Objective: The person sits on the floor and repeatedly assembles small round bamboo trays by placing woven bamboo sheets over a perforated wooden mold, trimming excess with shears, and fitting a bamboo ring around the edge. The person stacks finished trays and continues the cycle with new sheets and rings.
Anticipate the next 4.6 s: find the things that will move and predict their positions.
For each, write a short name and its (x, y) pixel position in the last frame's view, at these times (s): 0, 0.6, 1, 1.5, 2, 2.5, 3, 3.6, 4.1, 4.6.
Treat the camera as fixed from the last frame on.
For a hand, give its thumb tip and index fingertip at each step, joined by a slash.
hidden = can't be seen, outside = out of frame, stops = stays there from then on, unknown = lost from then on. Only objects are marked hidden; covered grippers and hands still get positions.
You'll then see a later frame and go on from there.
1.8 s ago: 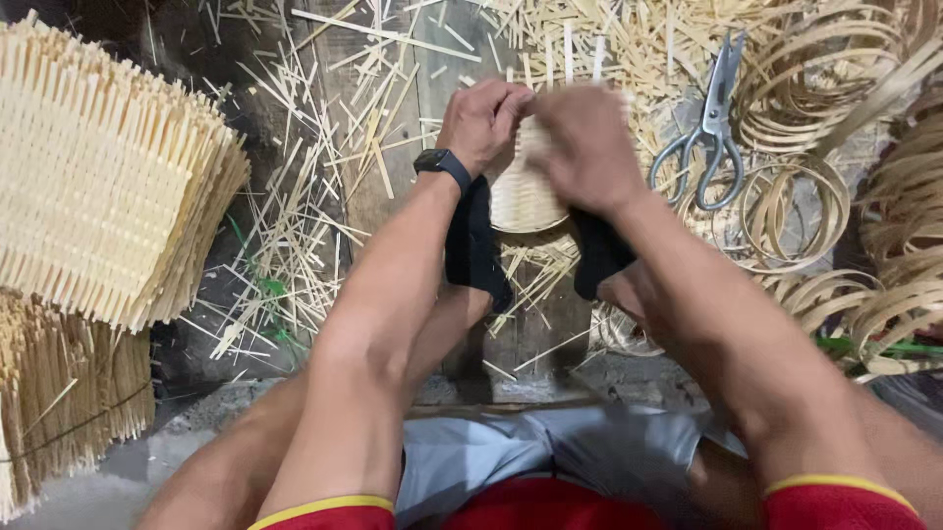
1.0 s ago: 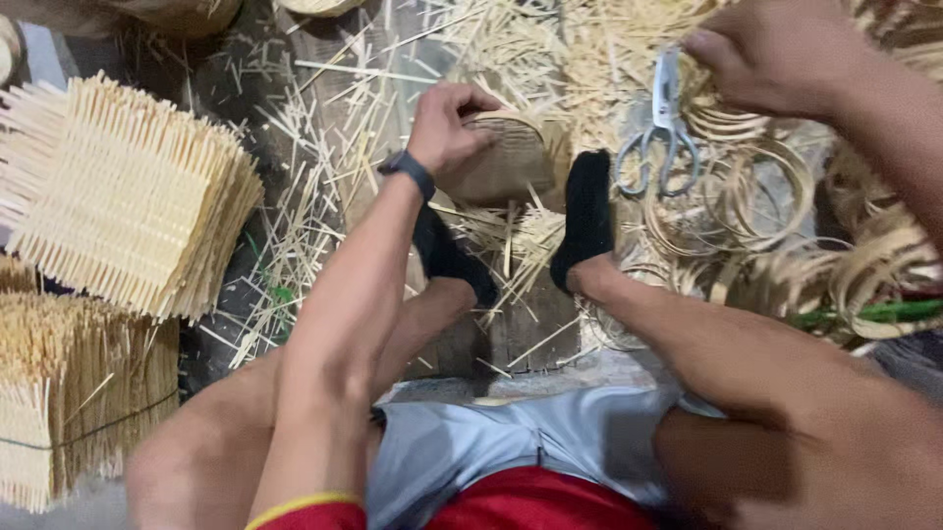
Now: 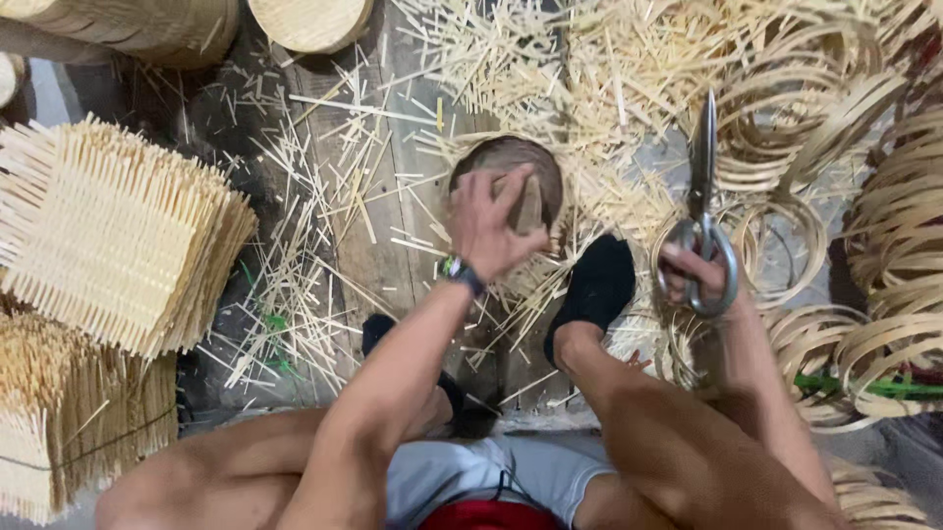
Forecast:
large metal shears: (701, 213) (624, 204) (602, 179) (603, 166) (587, 169) (572, 164) (575, 167) (586, 172) (566, 160) (584, 159)
round wooden mold with block handle: (508, 185) (501, 189) (509, 190) (501, 181) (500, 192) (504, 199) (498, 191) (487, 190) (498, 193) (503, 193)
round woven bamboo tray: (508, 184) (501, 188) (509, 188) (501, 180) (500, 191) (504, 196) (498, 188) (487, 188) (498, 191) (503, 192)
left hand: (537, 231)/(525, 161) (521, 233)/(489, 162) (525, 237)/(508, 162) (519, 231)/(498, 160) (523, 226)/(481, 171) (502, 230)/(506, 165) (518, 231)/(487, 160) (519, 223)/(466, 156) (494, 239)/(514, 164) (519, 251)/(530, 186)
right hand: (669, 247)/(676, 251) (594, 238)/(612, 258) (622, 198)/(646, 180) (616, 172)/(641, 163) (610, 191)/(635, 162) (590, 187)/(630, 157) (611, 180)/(626, 161) (594, 188)/(625, 165) (600, 184)/(632, 165) (607, 177)/(632, 174)

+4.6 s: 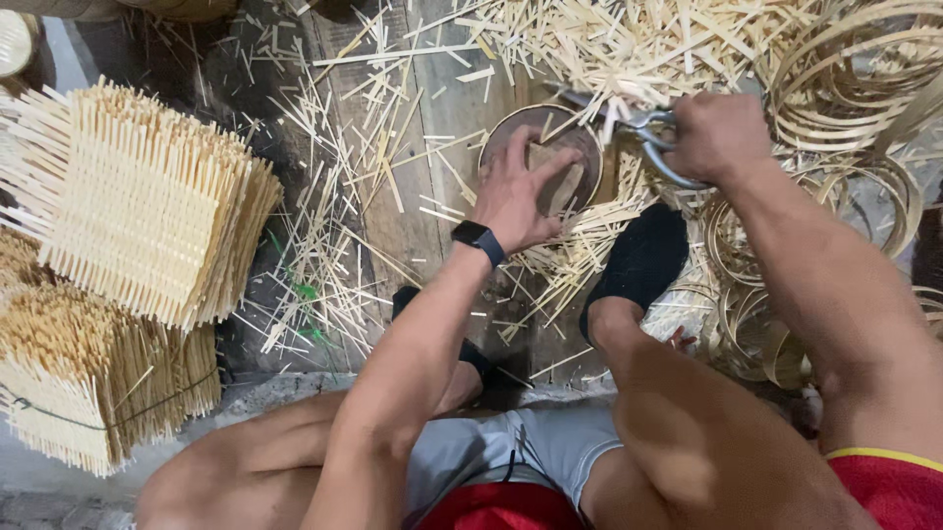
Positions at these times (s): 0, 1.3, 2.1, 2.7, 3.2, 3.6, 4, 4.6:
large metal shears: (631, 118) (717, 80) stops
round wooden mold with block handle: (541, 162) (563, 175) (540, 154) (600, 169) (634, 199) (643, 186) (641, 175) (518, 177)
round woven bamboo tray: (541, 160) (561, 175) (541, 153) (514, 165) (490, 133) outside outside outside
left hand: (556, 226)/(571, 154) (505, 170)/(495, 169) (505, 191)/(505, 174) (460, 121)/(474, 133) (495, 205)/(512, 174) outside outside (490, 146)/(495, 151)
right hand: (658, 140)/(687, 136) (615, 174)/(625, 172) (592, 182)/(609, 165) (625, 186)/(624, 143) (668, 213)/(653, 188) (680, 213)/(662, 197) (681, 202)/(663, 190) (586, 162)/(579, 178)

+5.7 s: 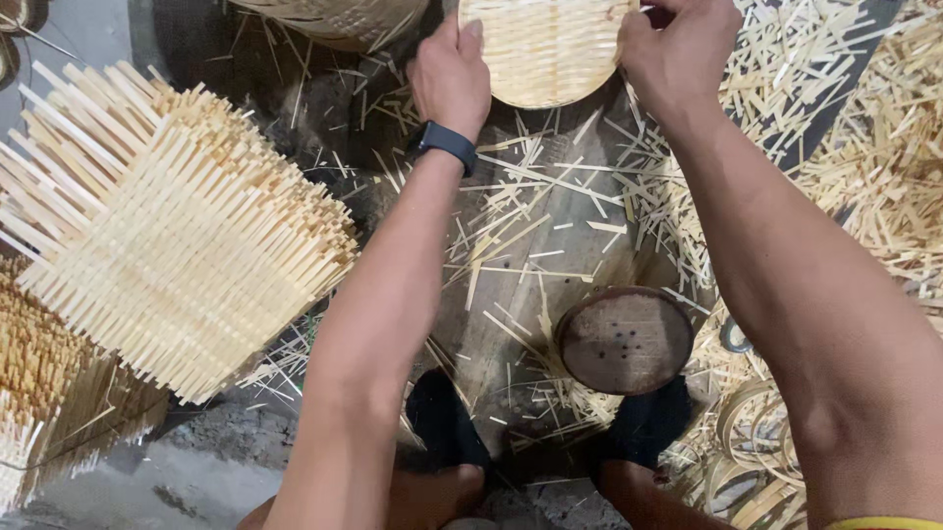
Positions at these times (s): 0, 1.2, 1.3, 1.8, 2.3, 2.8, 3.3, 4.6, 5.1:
round woven bamboo tray: (545, 41) hidden hidden hidden hidden hidden (515, 90) stops
woven bamboo sheet: (177, 258) (177, 258) (203, 219) (431, 275) (630, 325) (632, 311) (631, 351) stops
left hand: (474, 23)/(468, 9) (356, 256)/(305, 162) (323, 334)/(234, 223) unknown
right hand: (637, 16)/(634, 5) (810, 248)/(811, 239) (828, 348)/(824, 330) (840, 444)/(833, 416) (674, 329)/(681, 311) (675, 313)/(689, 297) (904, 340)/(915, 343) outside outside

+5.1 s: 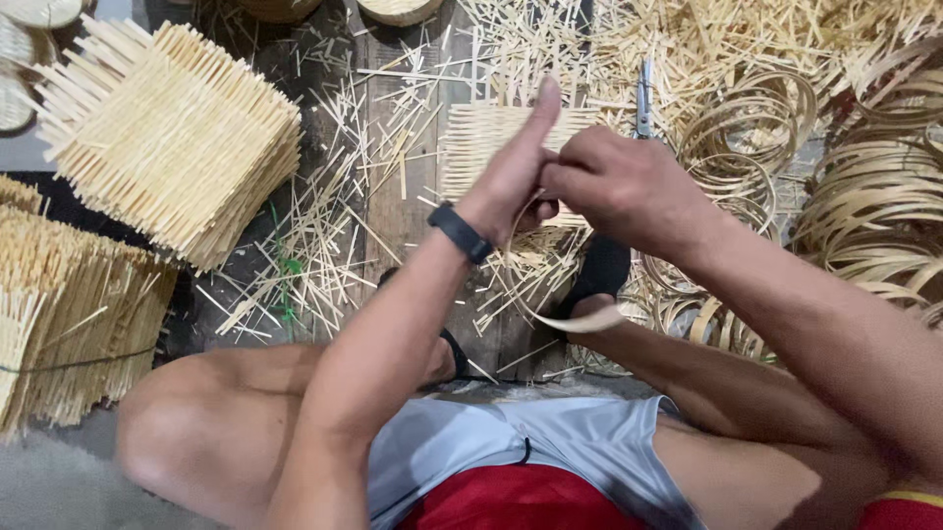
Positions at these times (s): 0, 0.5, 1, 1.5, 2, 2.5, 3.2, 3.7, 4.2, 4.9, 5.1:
woven bamboo sheet: (508, 162) (508, 162) (508, 162) (508, 162) (508, 162) (508, 162) (508, 162) (531, 145) (521, 138) (533, 128) (524, 151)
thin bamboo ring: (575, 250) (604, 248) (548, 176) (517, 151) (512, 160) (513, 159) (517, 172) (529, 153) (520, 147) (530, 129) (519, 154)
left hand: (534, 86)/(563, 180) (525, 117)/(563, 183) (496, 102)/(500, 134) (448, 128)/(458, 129) (463, 160)/(456, 154) (464, 160)/(454, 154) (469, 145)/(462, 144) (516, 100)/(519, 99) (515, 98)/(511, 102) (513, 127)/(503, 110) (508, 200)/(519, 186)
right hand: (559, 188)/(556, 175) (555, 176)/(570, 165) (630, 122)/(613, 154) (576, 155)/(581, 154) (564, 160)/(568, 153) (563, 154)/(568, 150) (567, 157)/(570, 157) (512, 201)/(514, 218) (528, 93)/(530, 98) (727, 113)/(743, 115) (657, 191)/(664, 192)

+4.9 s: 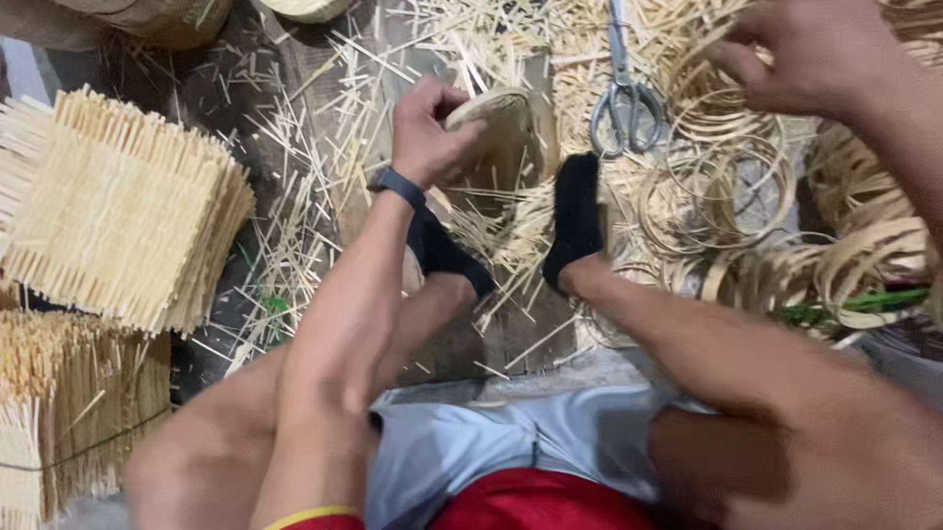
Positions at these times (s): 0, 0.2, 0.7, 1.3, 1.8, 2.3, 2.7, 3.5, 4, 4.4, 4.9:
large metal shears: (622, 81) (622, 81) (624, 98) (557, 167) (572, 136) (581, 124) stops
woven bamboo sheet: (491, 130) (491, 154) (496, 139) (492, 124) (498, 128) (498, 130) (505, 130) (497, 134) stops
thin bamboo ring: (491, 127) (487, 154) (491, 149) (490, 134) (496, 139) (497, 140) (503, 141) (496, 145) stops
left hand: (472, 128)/(457, 112) (485, 205)/(493, 190) (521, 189)/(490, 112) (503, 181)/(483, 112) (493, 184)/(502, 116) (505, 186)/(510, 117) (520, 191)/(498, 118) (520, 187)/(492, 116) (521, 179)/(494, 120) (524, 174)/(498, 117) (531, 165)/(470, 115)
right hand: (718, 62)/(740, 56) (652, 157)/(662, 154) (614, 150)/(625, 137) (548, 192)/(560, 205) (579, 165)/(614, 143) (602, 140)/(623, 131) (595, 145)/(617, 125) (607, 144)/(623, 131) (591, 146)/(615, 137) (595, 147)/(616, 143) (597, 151)/(618, 136)

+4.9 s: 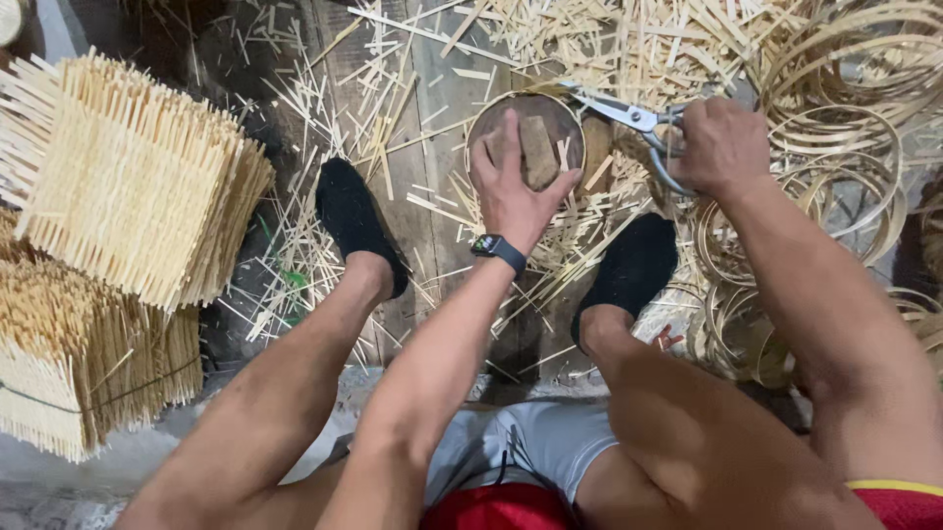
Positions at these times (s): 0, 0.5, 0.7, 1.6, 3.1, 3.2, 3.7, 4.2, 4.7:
large metal shears: (639, 119) (647, 131) (623, 130) (722, 60) (713, 53) stops
round wooden mold with block handle: (526, 147) (529, 150) (536, 153) (541, 164) (556, 142) (552, 141) (575, 166) (664, 180) (664, 200)
woven bamboo sheet: (526, 146) (529, 149) (536, 153) (541, 164) (556, 142) (552, 141) (556, 158) (498, 139) outside
thin bamboo ring: (526, 146) (529, 149) (536, 153) (541, 164) (556, 142) (552, 141) (559, 158) (498, 139) outside
left hand: (573, 175)/(508, 109) (575, 182)/(524, 109) (567, 194)/(542, 110) (519, 116)/(514, 114) (523, 171)/(523, 174) (519, 171)/(519, 170) (539, 144)/(547, 124) (488, 126)/(473, 114) (400, 36)/outside
right hand: (661, 153)/(693, 137) (654, 162)/(708, 130) (661, 153)/(687, 137) (654, 135)/(687, 109) (596, 176)/(600, 180) (597, 176)/(597, 181) (569, 178)/(595, 155) (707, 190)/(676, 161) (706, 210)/(682, 173)

